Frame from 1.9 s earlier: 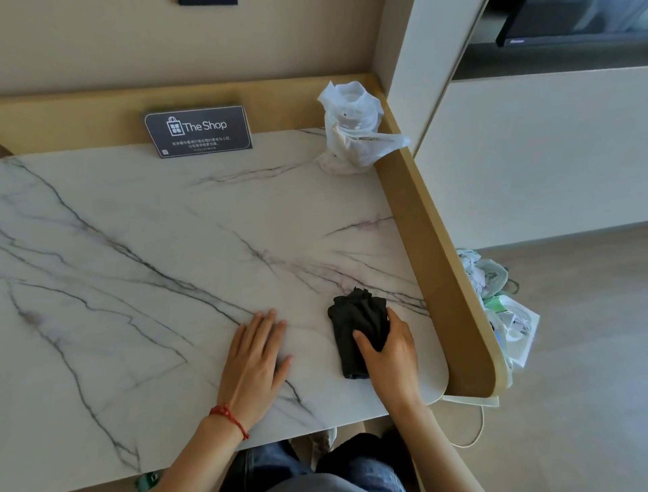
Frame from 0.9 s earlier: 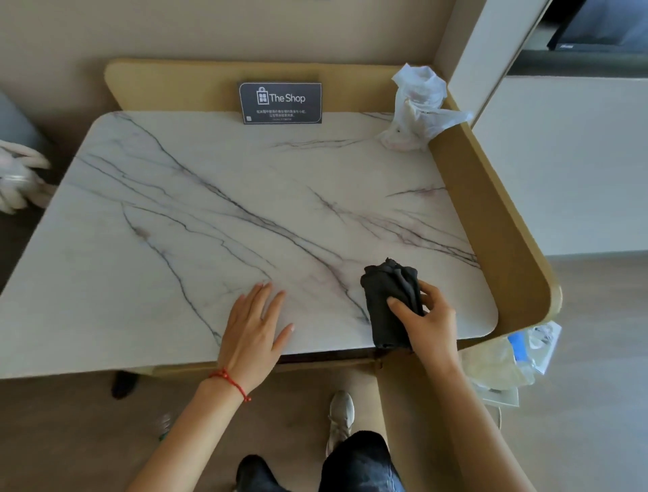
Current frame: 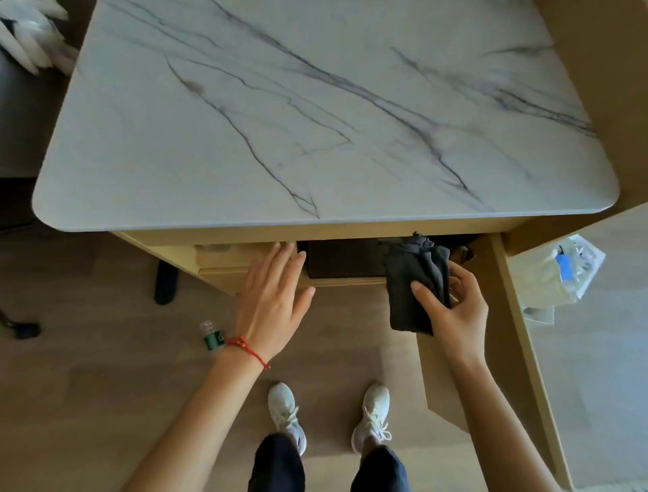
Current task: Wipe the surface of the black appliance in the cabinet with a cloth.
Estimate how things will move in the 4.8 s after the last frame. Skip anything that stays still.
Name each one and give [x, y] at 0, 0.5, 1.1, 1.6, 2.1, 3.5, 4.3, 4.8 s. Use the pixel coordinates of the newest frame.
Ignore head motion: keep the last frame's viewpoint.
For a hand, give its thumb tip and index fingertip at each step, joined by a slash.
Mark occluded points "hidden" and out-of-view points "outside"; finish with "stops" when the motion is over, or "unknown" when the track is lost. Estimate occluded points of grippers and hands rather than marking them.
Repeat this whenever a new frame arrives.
dark gray folded cloth: [417, 284] [392, 284] [370, 273] [363, 266] [362, 258] [379, 258] [423, 257] [403, 253]
left hand: [310, 282]/[300, 254] [325, 284]/[318, 262] [318, 268]/[314, 254] [316, 260]/[311, 249] [308, 258]/[299, 252] [319, 266]/[314, 257] [342, 259]/[339, 247] [343, 260]/[340, 248]
right hand: [415, 285]/[438, 258] [388, 287]/[405, 268] [367, 274]/[383, 264] [363, 265]/[370, 260] [355, 255]/[373, 249] [375, 255]/[392, 250] [421, 254]/[440, 251] [401, 250]/[417, 245]

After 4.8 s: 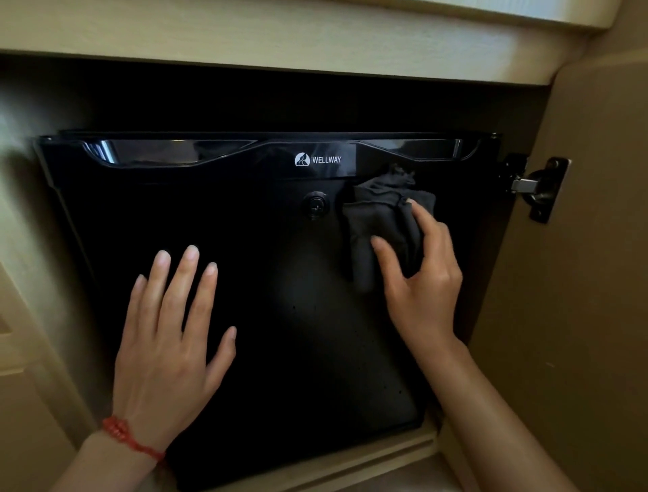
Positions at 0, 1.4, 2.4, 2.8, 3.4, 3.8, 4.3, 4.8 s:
dark gray folded cloth: [388, 225] [282, 309] [224, 338] [254, 333] [315, 342] [371, 345] [339, 365] [422, 393]
left hand: [229, 318]/[205, 260] [143, 387]/[132, 332] [89, 406]/[68, 342] [148, 421]/[142, 358] [215, 397]/[213, 338] [223, 400]/[217, 342] [255, 411]/[251, 352] [265, 413]/[260, 356]
right hand: [381, 236]/[412, 206] [269, 320]/[302, 290] [209, 348]/[245, 318] [247, 344]/[272, 311] [305, 349]/[335, 326] [358, 352]/[384, 328] [330, 371]/[354, 347] [414, 394]/[441, 383]

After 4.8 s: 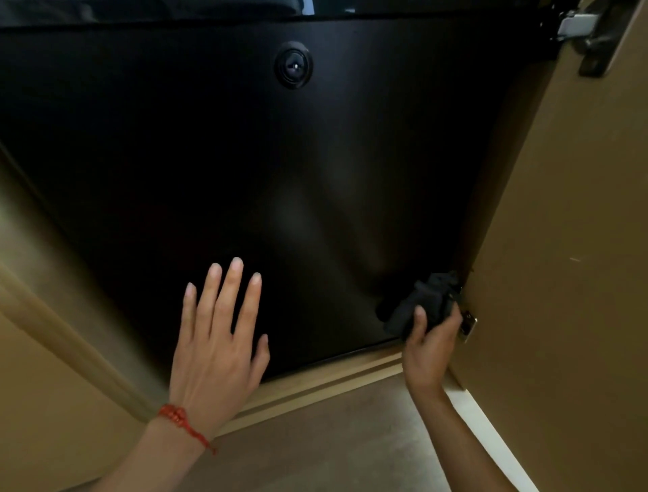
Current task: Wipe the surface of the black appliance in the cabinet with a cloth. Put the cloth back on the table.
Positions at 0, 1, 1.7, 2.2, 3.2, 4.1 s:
dark gray folded cloth: [425, 304] [321, 311] [359, 300] [349, 354] hidden hidden
left hand: [262, 326]/[250, 270] [214, 343]/[197, 288] [205, 361]/[191, 299] [266, 399]/[248, 343] unknown
right hand: [417, 305]/[445, 295] [323, 313]/[346, 295] [351, 304]/[379, 282] [349, 348]/[368, 319] unknown

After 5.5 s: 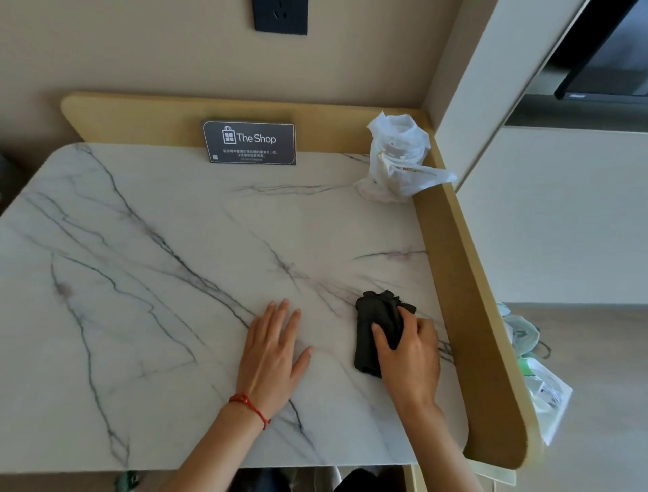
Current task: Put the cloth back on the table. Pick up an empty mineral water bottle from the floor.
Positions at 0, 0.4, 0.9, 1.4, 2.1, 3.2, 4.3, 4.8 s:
dark gray folded cloth: [381, 331] [383, 342] [360, 392] hidden hidden hidden hidden hidden
clear plastic bottle with green label: [127, 482] [127, 482] [127, 482] [127, 482] [127, 482] [127, 482] outside outside
left hand: [308, 343]/[294, 316] [276, 373]/[252, 349] outside outside outside outside outside outside
right hand: [376, 324]/[401, 305] [362, 352]/[377, 319] [211, 481]/[236, 421] outside outside outside outside outside

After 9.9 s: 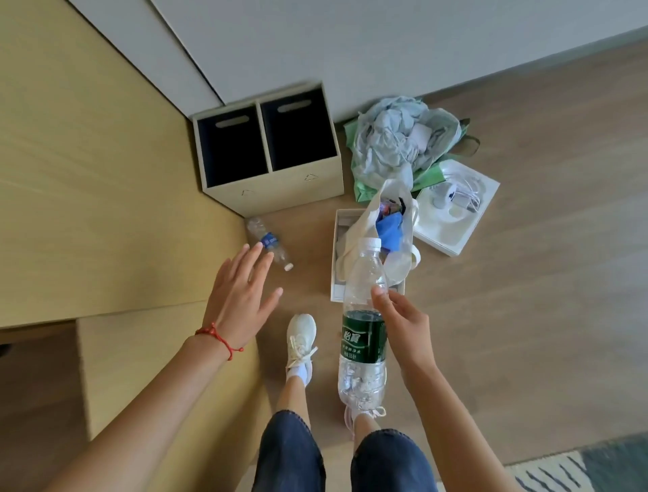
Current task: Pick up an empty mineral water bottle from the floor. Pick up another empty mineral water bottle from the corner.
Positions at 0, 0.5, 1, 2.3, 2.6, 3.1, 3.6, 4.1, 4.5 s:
clear plastic bottle with green label: [364, 329] [319, 279] [302, 273] [301, 269] [304, 269] [314, 259] [331, 287] [305, 432] outside
clear plastic bottle with blue label: [269, 242] [269, 242] [269, 242] [284, 247] [280, 254] [279, 258] [267, 283] [179, 416] outside
left hand: [278, 287]/[265, 261] [283, 244]/[277, 233] [275, 245]/[277, 232] [292, 245]/[284, 240] [286, 247]/[281, 249] [287, 252]/[282, 256] [277, 267]/[272, 267] [185, 400]/[196, 369] outside
right hand: [376, 286]/[368, 291] [327, 256]/[323, 259] [307, 254]/[306, 255] [306, 254]/[306, 253] [310, 251]/[308, 253] [320, 236]/[316, 241] [335, 238]/[330, 246] [314, 349]/[296, 370] outside

